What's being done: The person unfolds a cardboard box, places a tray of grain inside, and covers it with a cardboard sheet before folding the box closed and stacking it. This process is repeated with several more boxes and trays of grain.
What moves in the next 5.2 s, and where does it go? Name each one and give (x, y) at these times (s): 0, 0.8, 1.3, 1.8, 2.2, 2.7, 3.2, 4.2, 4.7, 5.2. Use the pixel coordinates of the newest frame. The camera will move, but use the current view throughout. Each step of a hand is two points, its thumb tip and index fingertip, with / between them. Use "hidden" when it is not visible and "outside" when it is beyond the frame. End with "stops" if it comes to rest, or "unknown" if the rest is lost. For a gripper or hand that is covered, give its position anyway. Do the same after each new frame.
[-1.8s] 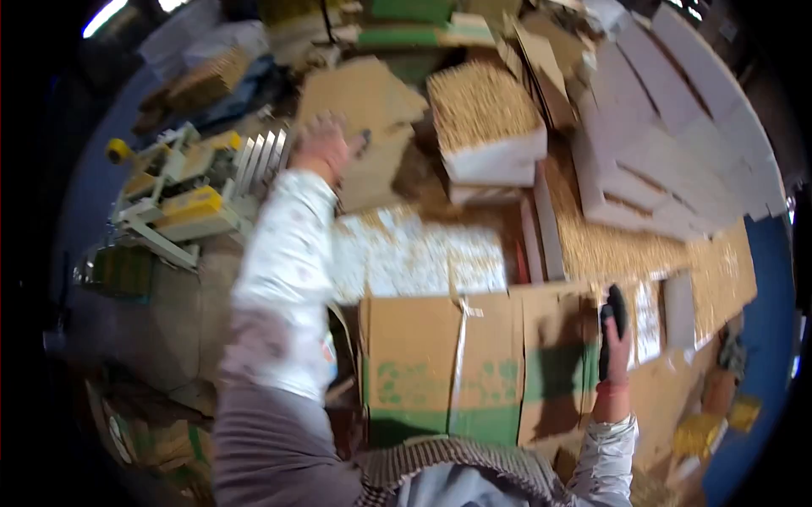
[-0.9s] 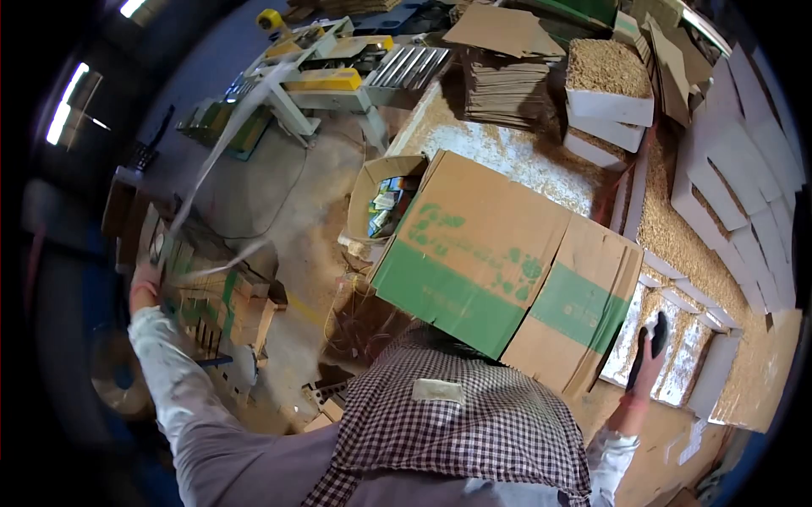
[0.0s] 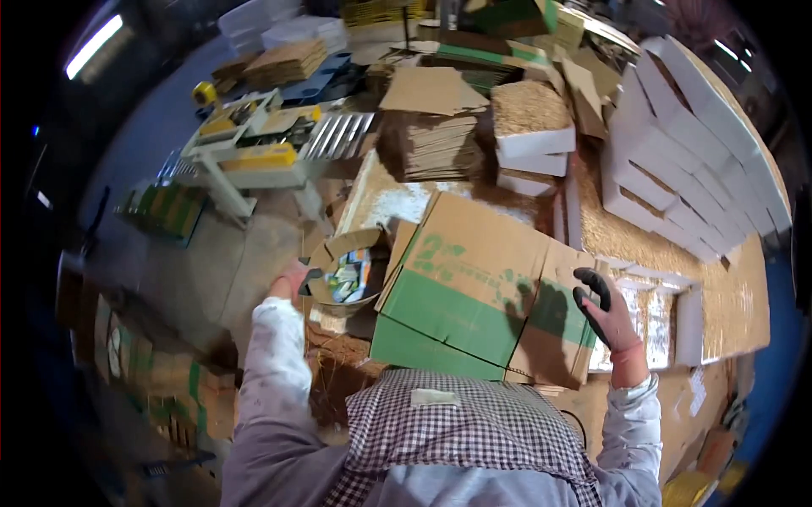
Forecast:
small cardboard container of colorful labels: (345, 271) (624, 317) (652, 338) (637, 340) stops
brown and green cardboard box: (488, 285) (488, 285) (545, 257) (552, 213) (533, 244) (559, 250) (548, 266) (506, 251) (530, 233) (507, 255)
left hand: (321, 267)/(312, 264) (633, 272)/(629, 244) (524, 202)/(528, 160) (509, 339)/(540, 309) (520, 195)/(511, 158) (547, 215)/(547, 204) (551, 176)/(534, 159) (421, 235)/(449, 233) (428, 202)/(449, 199) (442, 240)/(438, 189)
right hand: (580, 293)/(581, 272) (661, 351)/(665, 331) (679, 329)/(701, 324) (603, 163)/(598, 141) (598, 291)/(590, 213) (530, 279)/(540, 256) (603, 250)/(603, 227) (582, 306)/(586, 277) (611, 298)/(615, 260) (578, 282)/(560, 230)

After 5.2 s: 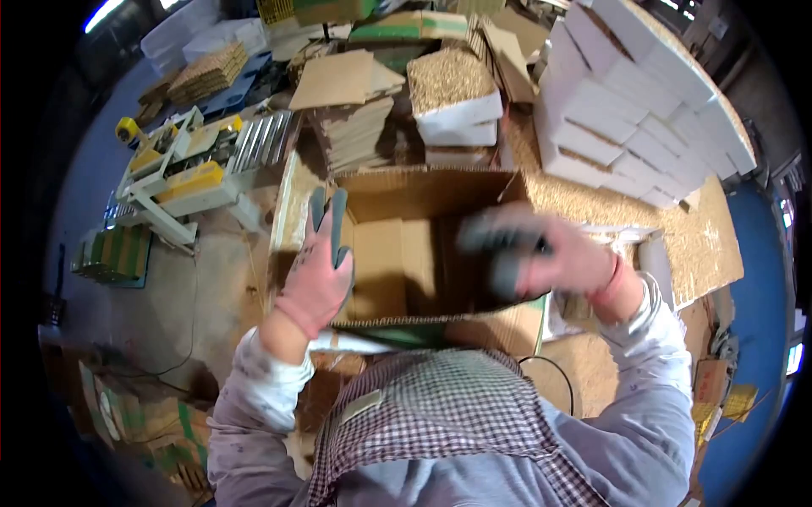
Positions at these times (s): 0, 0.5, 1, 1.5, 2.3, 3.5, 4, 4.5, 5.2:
brown and green cardboard box: (431, 251) (425, 251) (445, 254) (440, 308) (417, 261) (446, 257) (453, 266) (446, 260) (436, 265)
white foam tray of grain: (453, 89) (453, 92) (453, 114) (477, 214) (435, 263) stops
left hand: (352, 253)/(336, 199) (327, 263)/(319, 220) (356, 173)/(370, 156) (353, 188)/(365, 156) (349, 216)/(356, 176) (354, 221)/(361, 184) (366, 223)/(370, 183) (370, 221)/(372, 183) (358, 232)/(358, 189)
right hand: (506, 285)/(478, 225) (485, 85)/(481, 89) (572, 119)/(545, 119) (569, 167)/(550, 160) (479, 273)/(484, 177) (526, 180)/(543, 132) (535, 286)/(525, 254) (525, 271)/(516, 257) (393, 278)/(380, 248)

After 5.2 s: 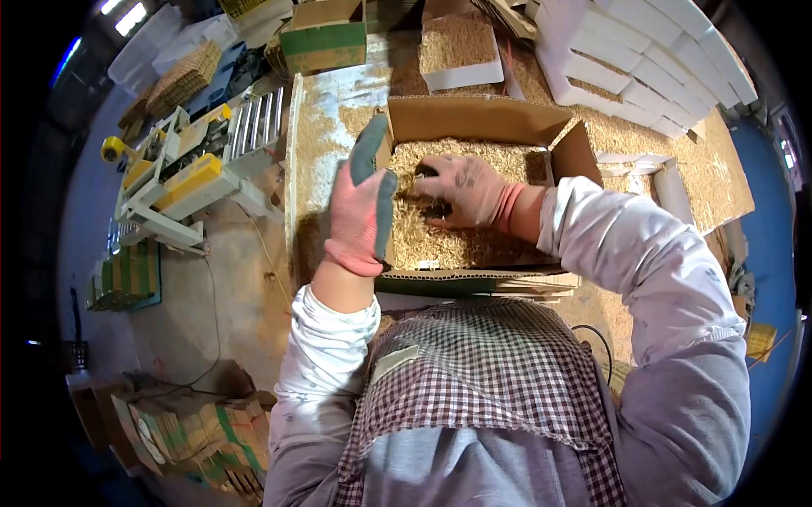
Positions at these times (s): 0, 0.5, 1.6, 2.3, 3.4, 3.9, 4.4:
brown and green cardboard box: (482, 193) (489, 191) (558, 191) (558, 191) (397, 132) (322, 90) (334, 77)
brown and green cardboard box: (477, 281) (477, 281) (477, 281) (477, 281) (477, 281) (426, 200) (449, 207)
brown cardboard sheet: hidden hidden (443, 221) (421, 200) (325, 90) stops
colorful label card: hidden hidden hidden (629, 223) (353, 96) stops
left hand: (396, 166)/(386, 124) (394, 177)/(380, 138) (510, 243)/(563, 152) (442, 267)/(469, 204) (325, 173)/(316, 144) (386, 221)/(351, 203) (348, 237)/(325, 217)
right hand: (431, 219)/(413, 190) (608, 107)/(608, 94) (560, 268)/(549, 247) (632, 235)/(639, 230) (555, 135)/(538, 124) (374, 85)/(377, 83) (512, 157)/(515, 103)

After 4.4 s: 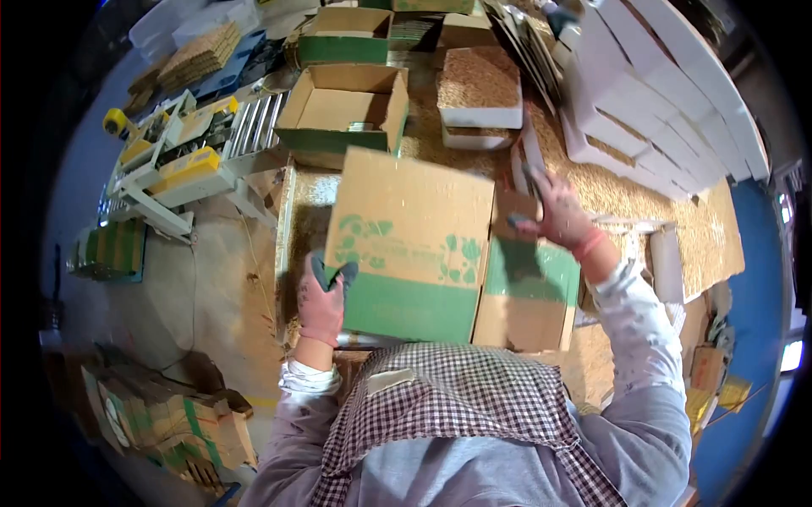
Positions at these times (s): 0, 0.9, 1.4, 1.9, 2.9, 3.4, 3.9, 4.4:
brown and green cardboard box: (444, 260) (495, 246) (507, 242) (473, 246) (463, 225) (455, 299) (460, 219) (470, 234)
white foam tray of grain: (480, 137) (480, 137) (480, 137) (480, 137) (460, 73) (465, 199) (440, 233) (378, 244)
gray cardboard sheet: hidden hidden hidden hidden hidden hidden (534, 78) (491, 87)
left hand: (339, 277)/(319, 252) (433, 207)/(418, 124) (483, 164)/(472, 128) (332, 238)/(341, 187) (383, 184)/(387, 153) (351, 193)/(359, 162) (395, 168)/(386, 118) (462, 85)/(445, 73)
right hand: (516, 222)/(530, 167) (522, 161)/(527, 78) (585, 186)/(597, 137) (536, 328)/(545, 282) (574, 83)/(545, 79) (543, 156)/(516, 141) (508, 170)/(502, 169) (658, 269)/(662, 266)

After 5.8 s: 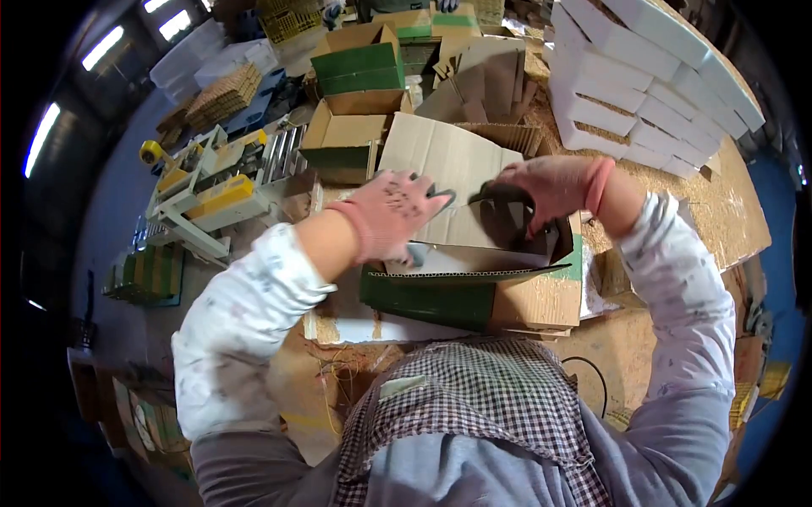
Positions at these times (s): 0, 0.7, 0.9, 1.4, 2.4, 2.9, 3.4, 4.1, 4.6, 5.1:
brown and green cardboard box: (476, 222) (476, 222) (459, 208) (458, 165) (356, 108) stops
brown and green cardboard box: (472, 302) (472, 302) (472, 302) (472, 302) (472, 302) (459, 284) (470, 215) (466, 205) (489, 241) (428, 240)
gray cardboard sheet: (454, 184) (447, 201) (348, 110) stops
left hand: (413, 259)/(449, 208) (431, 268)/(450, 214) (365, 237)/(353, 172) (357, 181)/(351, 154) (337, 152)/(323, 142) (461, 231)/(435, 210) (449, 167)/(447, 136) (409, 180)/(376, 141) (457, 145)/(427, 125) (343, 236)/(357, 203)
right hand: (538, 243)/(495, 187) (515, 237)/(489, 195) (545, 212)/(543, 193) (538, 182)/(527, 176) (500, 153)/(517, 132) (562, 287)/(559, 279) (534, 161)/(523, 90) (503, 157)/(468, 90) (569, 163)/(570, 141) (510, 302)/(499, 263)

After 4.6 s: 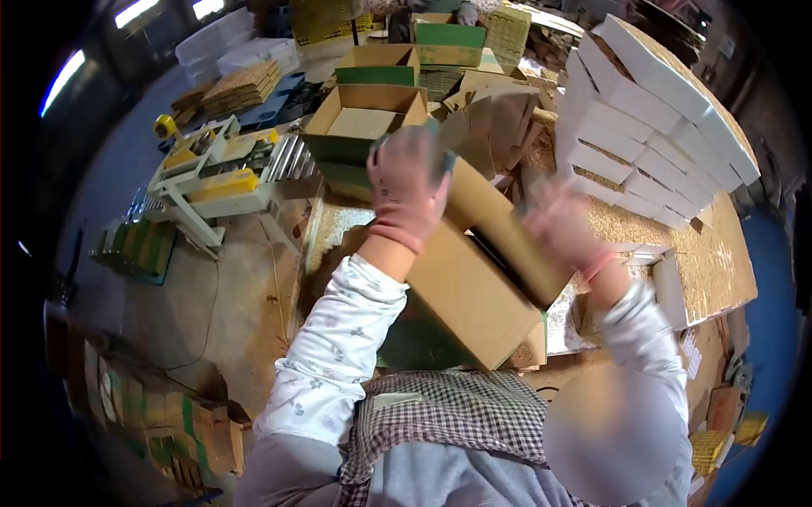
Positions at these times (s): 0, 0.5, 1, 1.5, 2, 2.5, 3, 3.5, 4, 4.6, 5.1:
brown and green cardboard box: (476, 266) (426, 250) (424, 254) (444, 242) (465, 254) (477, 290) (483, 242) (483, 242) (483, 242) (483, 242) (478, 250)
white foam tray of grain: (660, 70) (660, 70) (660, 70) (645, 71) (554, 195) (480, 229) (489, 246) (489, 246) (489, 246) hidden hidden
brown cardboard sheet: hidden hidden hidden hidden hidden (483, 113) (483, 113) (483, 113) (481, 94) (478, 238) (458, 254)
left hand: (457, 170)/(433, 148) (343, 237)/(360, 209) (365, 245)/(369, 203) (377, 223)/(377, 196) (398, 197)/(418, 199) (422, 214)/(411, 183) (507, 154)/(499, 134) (485, 152)/(512, 149) (470, 46)/(469, 35) (438, 271)/(461, 250) (423, 272)/(409, 229)
right hand: (557, 199)/(561, 179) (488, 317)/(481, 281) (634, 56)/(680, 57) (682, 74)/(669, 81) (651, 242)/(643, 231) (551, 233)/(546, 203) (517, 258)/(512, 239) (624, 330)/(636, 319) (668, 243)/(675, 223) (531, 275)/(517, 237) (540, 270)/(544, 257)

